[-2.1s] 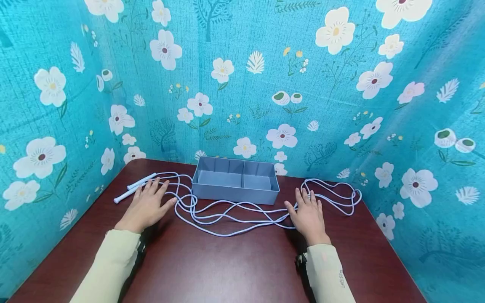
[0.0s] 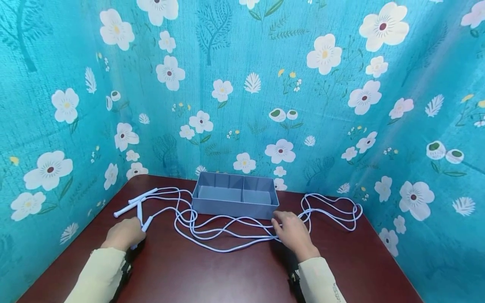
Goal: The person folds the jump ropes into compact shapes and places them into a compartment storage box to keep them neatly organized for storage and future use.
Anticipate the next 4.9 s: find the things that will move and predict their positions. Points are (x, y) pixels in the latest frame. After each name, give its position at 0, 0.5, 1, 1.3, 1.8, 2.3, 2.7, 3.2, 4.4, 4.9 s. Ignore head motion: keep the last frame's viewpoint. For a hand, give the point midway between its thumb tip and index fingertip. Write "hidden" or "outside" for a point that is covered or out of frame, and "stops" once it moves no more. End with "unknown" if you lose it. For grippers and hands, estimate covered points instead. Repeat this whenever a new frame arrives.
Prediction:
light blue jump rope: (192, 227) (191, 226) (191, 225) (191, 225) (191, 222) (194, 206) (216, 201) (228, 210) (220, 191) (225, 192)
right hand: (278, 217) (273, 219) (266, 220) (263, 221) (259, 218) (251, 210) (239, 205) (234, 215) (249, 199) (241, 212)

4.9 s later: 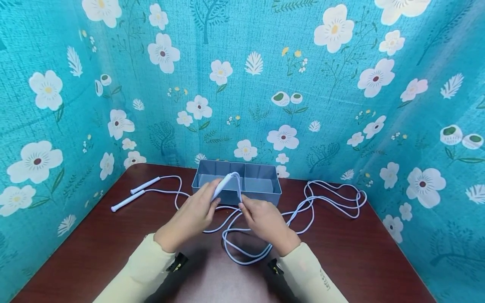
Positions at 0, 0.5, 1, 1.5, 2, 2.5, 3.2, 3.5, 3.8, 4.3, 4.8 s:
light blue jump rope: (226, 183) (238, 195) (237, 199) (236, 201) (221, 196) (230, 209) (236, 222) (238, 224) (243, 219) (238, 206) (226, 194)
left hand: (225, 191) (234, 200) (233, 200) (235, 203) (222, 196) (229, 209) (234, 225) (236, 224) (242, 217) (235, 204) (222, 189)
right hand: (243, 203) (238, 218) (234, 219) (232, 225) (236, 222) (246, 209) (245, 205) (242, 207) (242, 212) (231, 225) (232, 230)

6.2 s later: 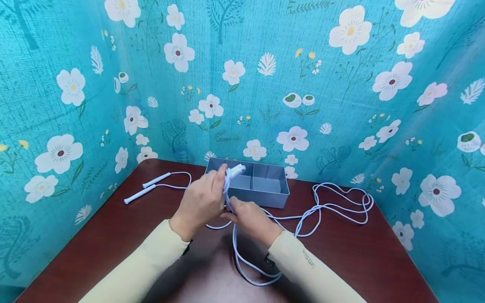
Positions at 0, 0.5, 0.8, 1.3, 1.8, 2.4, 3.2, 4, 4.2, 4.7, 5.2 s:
light blue jump rope: (230, 177) (223, 174) (226, 179) (239, 200) (249, 210) (243, 198) (231, 183) (231, 195) (235, 201) (244, 208) (244, 204)
left hand: (228, 175) (219, 171) (222, 178) (234, 197) (244, 208) (239, 195) (223, 183) (221, 191) (225, 196) (235, 204) (234, 199)
right hand: (229, 211) (233, 218) (232, 228) (247, 204) (257, 187) (249, 197) (240, 224) (249, 208) (254, 199) (252, 196) (246, 201)

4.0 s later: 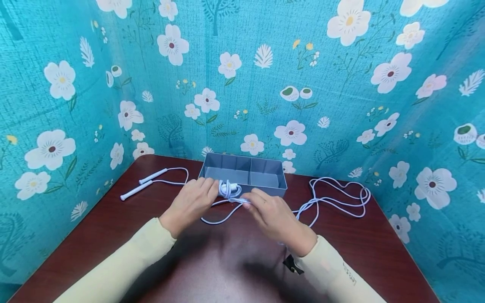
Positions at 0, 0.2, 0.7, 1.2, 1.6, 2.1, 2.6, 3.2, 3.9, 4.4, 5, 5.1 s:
light blue jump rope: (228, 190) (232, 197) (241, 204) (241, 200) (240, 193) (230, 182) (233, 193) (242, 203) (239, 193) (238, 193) (233, 181) (234, 181)
left hand: (217, 186) (222, 192) (232, 200) (231, 195) (233, 189) (220, 179) (225, 190) (233, 199) (230, 191) (230, 191) (224, 181) (224, 183)
right hand: (246, 203) (251, 195) (249, 192) (243, 197) (234, 214) (236, 222) (243, 209) (251, 190) (248, 205) (242, 210) (234, 229) (235, 229)

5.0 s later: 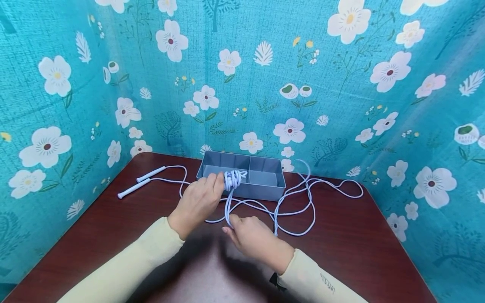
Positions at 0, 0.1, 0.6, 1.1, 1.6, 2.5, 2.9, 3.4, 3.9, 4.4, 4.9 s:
light blue jump rope: (233, 179) (233, 179) (237, 190) (241, 205) (244, 207) (235, 175) (233, 173) (229, 157) (238, 173) (242, 189) (252, 207)
left hand: (223, 180) (223, 181) (229, 189) (234, 200) (235, 200) (226, 175) (221, 170) (218, 158) (228, 170) (234, 186) (240, 198)
right hand: (233, 228) (234, 228) (242, 212) (248, 198) (248, 190) (229, 191) (223, 209) (230, 209) (237, 203) (254, 182) (253, 168)

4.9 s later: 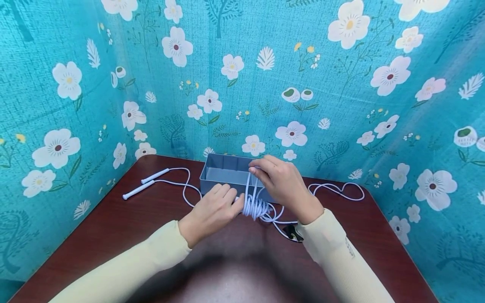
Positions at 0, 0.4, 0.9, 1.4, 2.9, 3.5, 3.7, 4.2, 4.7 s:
light blue jump rope: (255, 207) (256, 208) (248, 194) (244, 188) (223, 165) (234, 179) (236, 184) (238, 195) (238, 199)
left hand: (243, 199) (242, 199) (236, 189) (231, 183) (212, 166) (223, 176) (225, 180) (227, 190) (227, 192)
right hand: (255, 170) (254, 176) (248, 192) unknown

